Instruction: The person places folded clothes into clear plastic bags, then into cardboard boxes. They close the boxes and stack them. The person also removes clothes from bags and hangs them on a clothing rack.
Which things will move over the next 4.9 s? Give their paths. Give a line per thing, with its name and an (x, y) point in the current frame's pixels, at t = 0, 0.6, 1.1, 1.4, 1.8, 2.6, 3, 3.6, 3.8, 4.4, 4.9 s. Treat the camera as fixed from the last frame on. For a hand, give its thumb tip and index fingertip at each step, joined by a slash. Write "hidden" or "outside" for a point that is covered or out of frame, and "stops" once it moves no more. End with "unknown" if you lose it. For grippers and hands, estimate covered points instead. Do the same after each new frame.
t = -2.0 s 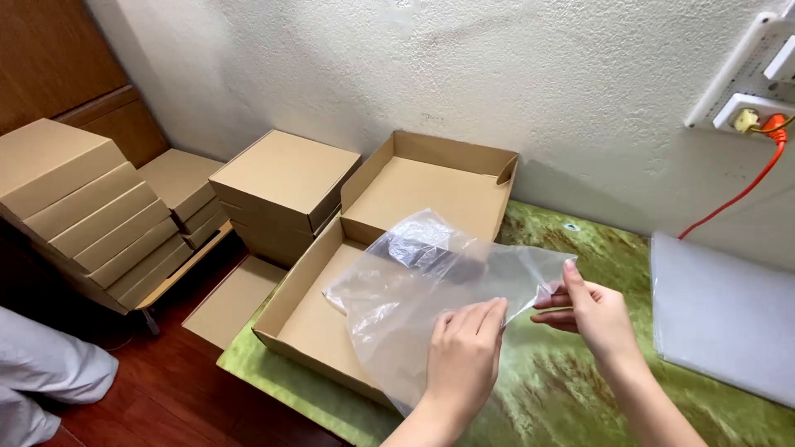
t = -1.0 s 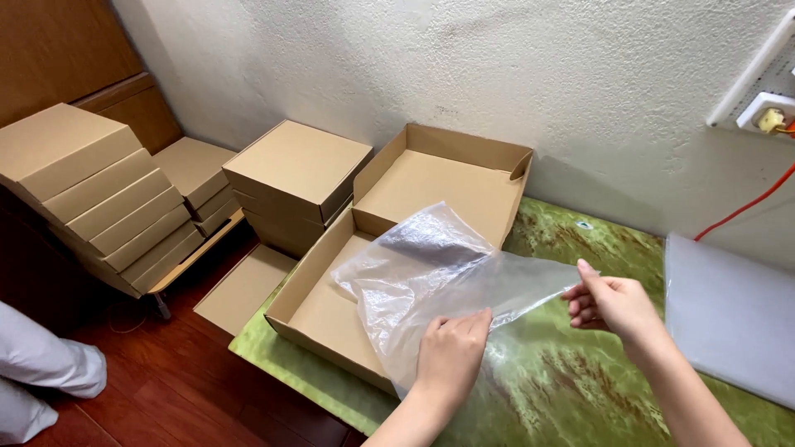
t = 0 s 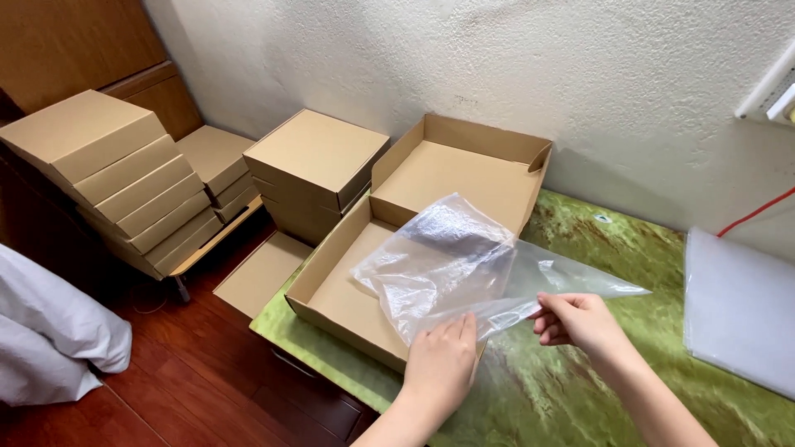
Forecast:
clear plastic zip bag: (470, 273) (465, 275) (469, 285) (494, 284) (534, 291) (539, 313) (623, 309) (596, 303) (626, 306) (595, 306) (553, 327)
left hand: (468, 351)/(467, 313) (464, 343)/(458, 328) (519, 358)/(511, 343) (468, 332)/(469, 327) (443, 330)/(444, 329) (510, 289)/(502, 278) (461, 294)/(448, 298) (480, 284)/(480, 288) (484, 293)/(477, 297) (467, 301)/(456, 311) (418, 266)/(411, 276)
right hand: (539, 296)/(530, 317) (534, 295)/(526, 312) (530, 341)/(518, 362) (645, 300)/(635, 307) (715, 303)/(711, 311) (521, 299)/(509, 292) (669, 243)/(656, 242) (590, 258)/(592, 225) (487, 287)/(486, 270) (490, 290)/(503, 289) (599, 247)/(605, 239)

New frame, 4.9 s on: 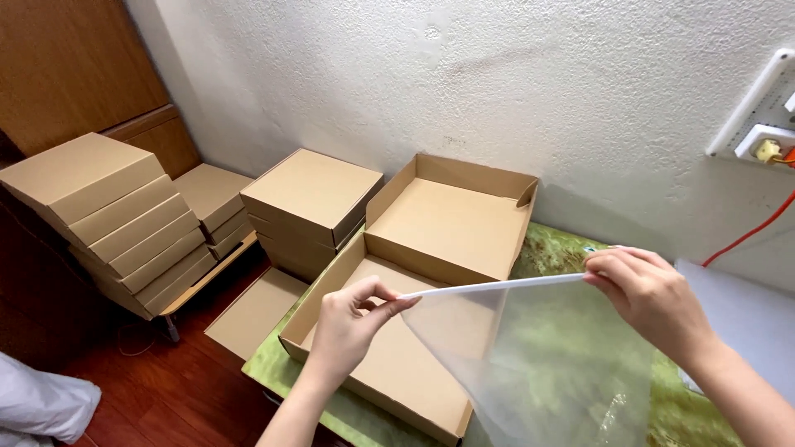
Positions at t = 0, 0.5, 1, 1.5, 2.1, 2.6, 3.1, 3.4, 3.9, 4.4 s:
clear plastic zip bag: (547, 360) (526, 369) (569, 368) (682, 334) outside (743, 399) (745, 399) (745, 381) (735, 380) (733, 381)
left hand: (412, 301)/(406, 311) (396, 279)/(394, 281) (456, 294)/(433, 259) (574, 385)/(571, 355) (669, 313)/(651, 305) (686, 407)/(674, 415) (707, 383)/(692, 388) (726, 341)/(678, 337) (669, 387)/(620, 350) (677, 395)/(646, 351)
right hand: (586, 278)/(592, 270) (602, 297)/(594, 255) (668, 285)/(658, 301) outside outside outside outside outside outside outside

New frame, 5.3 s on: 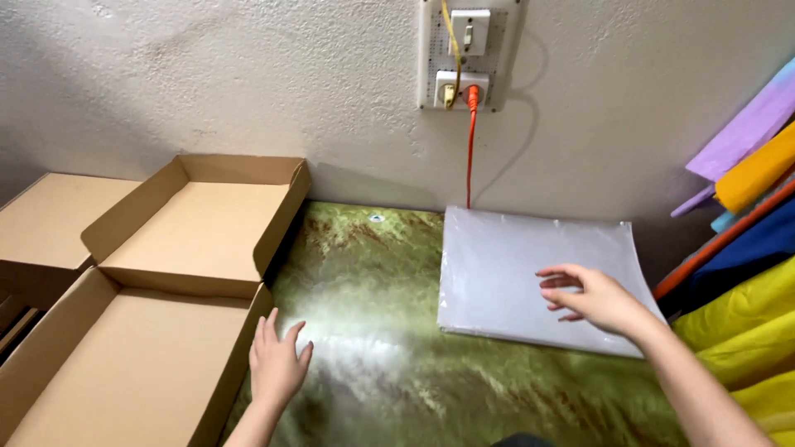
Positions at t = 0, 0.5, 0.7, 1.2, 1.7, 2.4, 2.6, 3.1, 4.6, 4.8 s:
brown cardboard mailer box: (171, 292) (171, 292) (171, 292) (171, 292) (193, 287) (177, 283) (152, 277) outside (102, 265) (141, 267)
left hand: (309, 346)/(301, 325) (151, 389)/(150, 368) (111, 402)/(114, 381) (71, 327)/(78, 315) (75, 255)/(92, 257) (53, 204)/(119, 219) (37, 193)/(89, 206) outside outside outside/(36, 305)
right hand: (546, 293)/(537, 278) (351, 312)/(354, 290) (295, 319)/(308, 294) (278, 239)/(306, 246) (265, 245)/(302, 247) (264, 244)/(286, 243) (255, 206)/(280, 209) (78, 130)/(196, 111) (172, 304)/(205, 288) (209, 322)/(225, 316)

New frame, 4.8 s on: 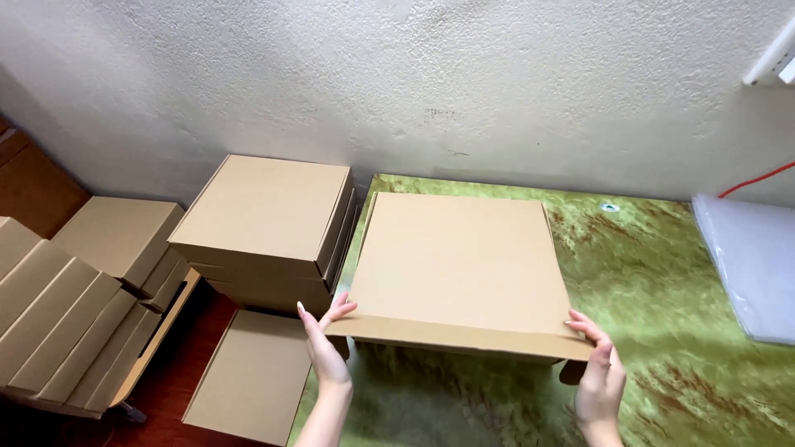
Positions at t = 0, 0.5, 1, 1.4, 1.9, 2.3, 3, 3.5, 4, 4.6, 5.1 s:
brown cardboard mailer box: (457, 271) (455, 288) (457, 278) (486, 264) (492, 265) (493, 262) (497, 265) (495, 262) (495, 263) (505, 264) (507, 276)
left hand: (298, 313)/(359, 311) (294, 330)/(341, 310) (282, 310)/(333, 293) (272, 271)/(323, 255) (282, 227)/(320, 223) (293, 220)/(317, 201) (309, 225)/(347, 217) (353, 238)/(339, 214) (345, 246)/(335, 209) (345, 249)/(336, 224) (351, 272)/(333, 235)
right hand: (610, 344)/(569, 328) (603, 357)/(575, 334) (635, 324)/(591, 305) (704, 271)/(632, 251) (695, 213)/(675, 261) (707, 211)/(681, 208) (719, 223)/(638, 203) (641, 250)/(649, 208) (645, 255)/(649, 209) (656, 260)/(651, 215) (658, 265)/(651, 257)

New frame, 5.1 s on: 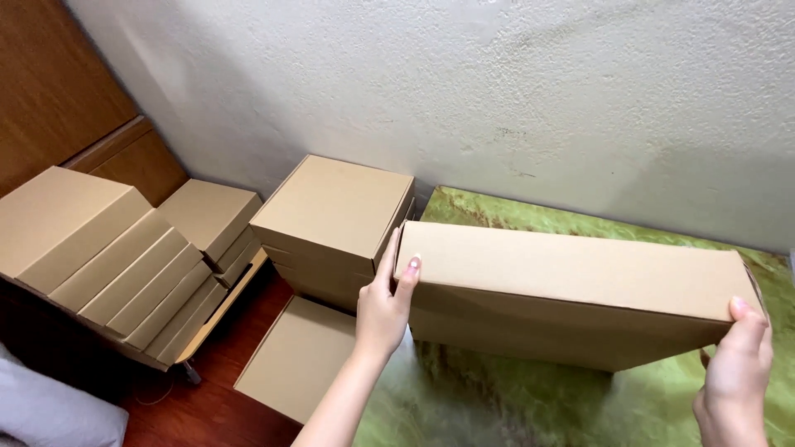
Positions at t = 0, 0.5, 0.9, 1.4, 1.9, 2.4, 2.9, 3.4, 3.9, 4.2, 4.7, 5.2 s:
brown cardboard mailer box: (565, 296) (388, 266) (244, 240) (269, 212) (285, 194) (315, 184) (329, 187) (327, 184) (319, 186) stops
left hand: (414, 263)/(399, 230) (227, 218)/(250, 241) (58, 196)/(147, 193) (136, 182)/(172, 209) (200, 186)/(199, 191) (251, 185)/(260, 190) (268, 189)/(271, 190) (266, 190)/(268, 188) (224, 188)/(246, 187) (233, 325)/(243, 323) (239, 373)/(244, 372) (236, 350)/(240, 354)
right hand: (742, 308)/(734, 300) (573, 287)/(583, 282) (407, 259)/(446, 208) (411, 216)/(420, 221) (385, 244)/(410, 225) (389, 227)/(410, 218) (399, 225)/(417, 232) (401, 225)/(419, 229) (391, 260)/(408, 259) (368, 344)/(381, 346) (347, 422)/(361, 425) (351, 413)/(360, 424)

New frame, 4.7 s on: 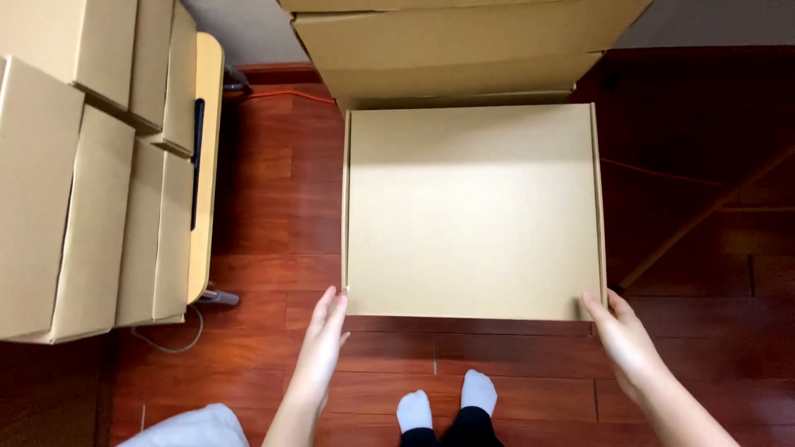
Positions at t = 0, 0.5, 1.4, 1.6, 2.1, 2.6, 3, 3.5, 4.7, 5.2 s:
brown cardboard mailer box: (472, 211) (471, 213) (479, 252) (511, 222) (576, 225) outside outside outside outside outside
left hand: (342, 298)/(334, 286) (320, 269)/(320, 267) (229, 279)/(247, 294) (187, 267)/(223, 283) (179, 320)/(234, 328) outside outside outside outside outside
right hand: (586, 295)/(584, 286) (616, 287)/(616, 292) outside outside unknown

